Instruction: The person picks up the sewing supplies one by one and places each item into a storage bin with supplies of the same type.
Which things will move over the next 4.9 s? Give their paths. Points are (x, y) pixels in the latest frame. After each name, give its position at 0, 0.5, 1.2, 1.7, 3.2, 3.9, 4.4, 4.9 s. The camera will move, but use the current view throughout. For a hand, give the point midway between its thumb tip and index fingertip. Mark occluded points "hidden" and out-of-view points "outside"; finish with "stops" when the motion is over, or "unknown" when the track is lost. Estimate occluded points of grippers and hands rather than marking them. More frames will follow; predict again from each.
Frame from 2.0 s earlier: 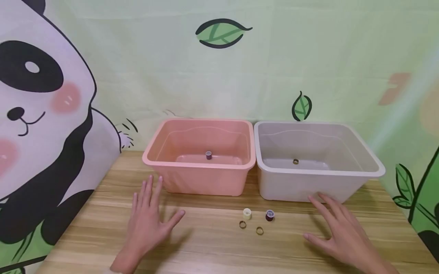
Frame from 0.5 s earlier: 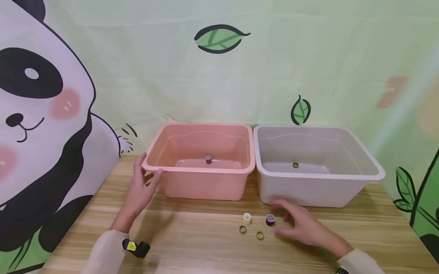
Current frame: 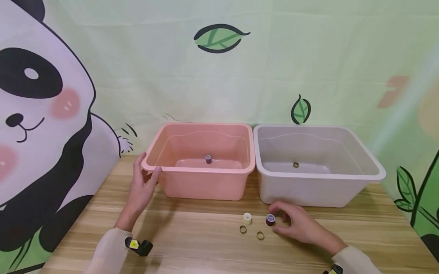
dark purple thread spool: (270, 220) (271, 222) (272, 221) (270, 223) (264, 178) (255, 147) (246, 130) (234, 123)
right hand: (264, 214) (264, 217) (264, 217) (265, 217) (258, 176) (249, 147) (240, 133) (230, 127)

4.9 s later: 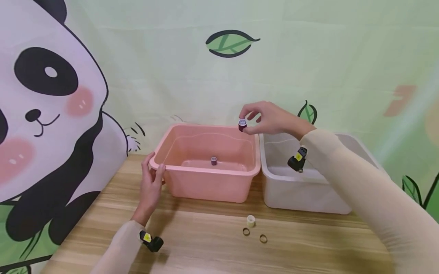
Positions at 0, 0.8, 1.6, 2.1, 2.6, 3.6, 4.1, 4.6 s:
dark purple thread spool: (242, 125) (225, 124) (217, 127) (217, 133) (221, 167) stops
right hand: (238, 129) (223, 127) (214, 132) (214, 132) (213, 131) (217, 128) (224, 132) (233, 140)

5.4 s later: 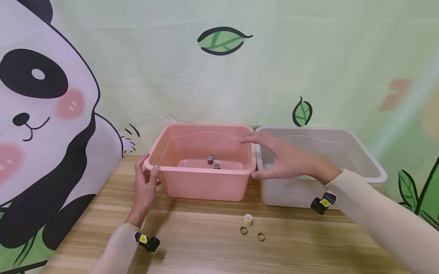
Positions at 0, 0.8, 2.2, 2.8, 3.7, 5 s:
right hand: (241, 157) (245, 178) (241, 210) stops

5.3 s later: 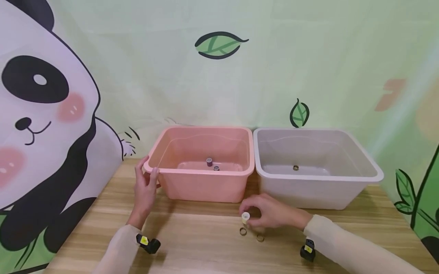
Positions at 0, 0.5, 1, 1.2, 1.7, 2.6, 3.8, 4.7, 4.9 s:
pale yellow thread spool: (246, 218) (246, 216) (246, 214) (246, 214) (246, 213) (249, 204) (251, 182) (247, 162) (245, 159)
right hand: (240, 212) (240, 211) (240, 210) (240, 209) (239, 208) (242, 200) (244, 179) (241, 161) (240, 158)

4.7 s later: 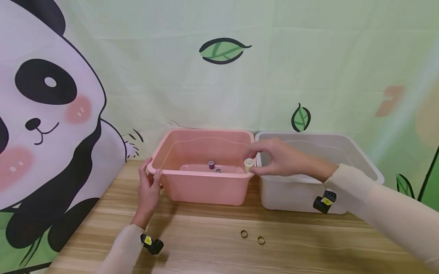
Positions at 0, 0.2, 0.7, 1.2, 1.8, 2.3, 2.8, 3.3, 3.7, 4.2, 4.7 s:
pale yellow thread spool: (249, 164) (247, 161) (245, 153) (241, 144) (233, 137) (225, 131) (219, 130) (216, 129) (215, 132) (218, 148) (226, 170)
right hand: (243, 163) (242, 160) (239, 152) (236, 145) (229, 138) (221, 134) (216, 132) (213, 131) (212, 134) (211, 132) (211, 130)

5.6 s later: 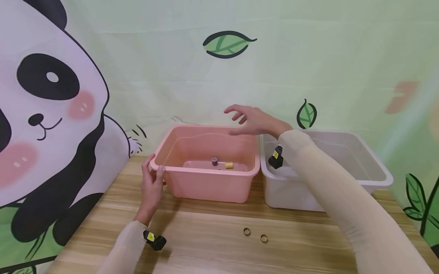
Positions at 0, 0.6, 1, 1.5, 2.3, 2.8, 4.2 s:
right hand: (223, 125) (236, 127) (242, 133) (246, 140) (255, 154) (257, 166) (260, 206)

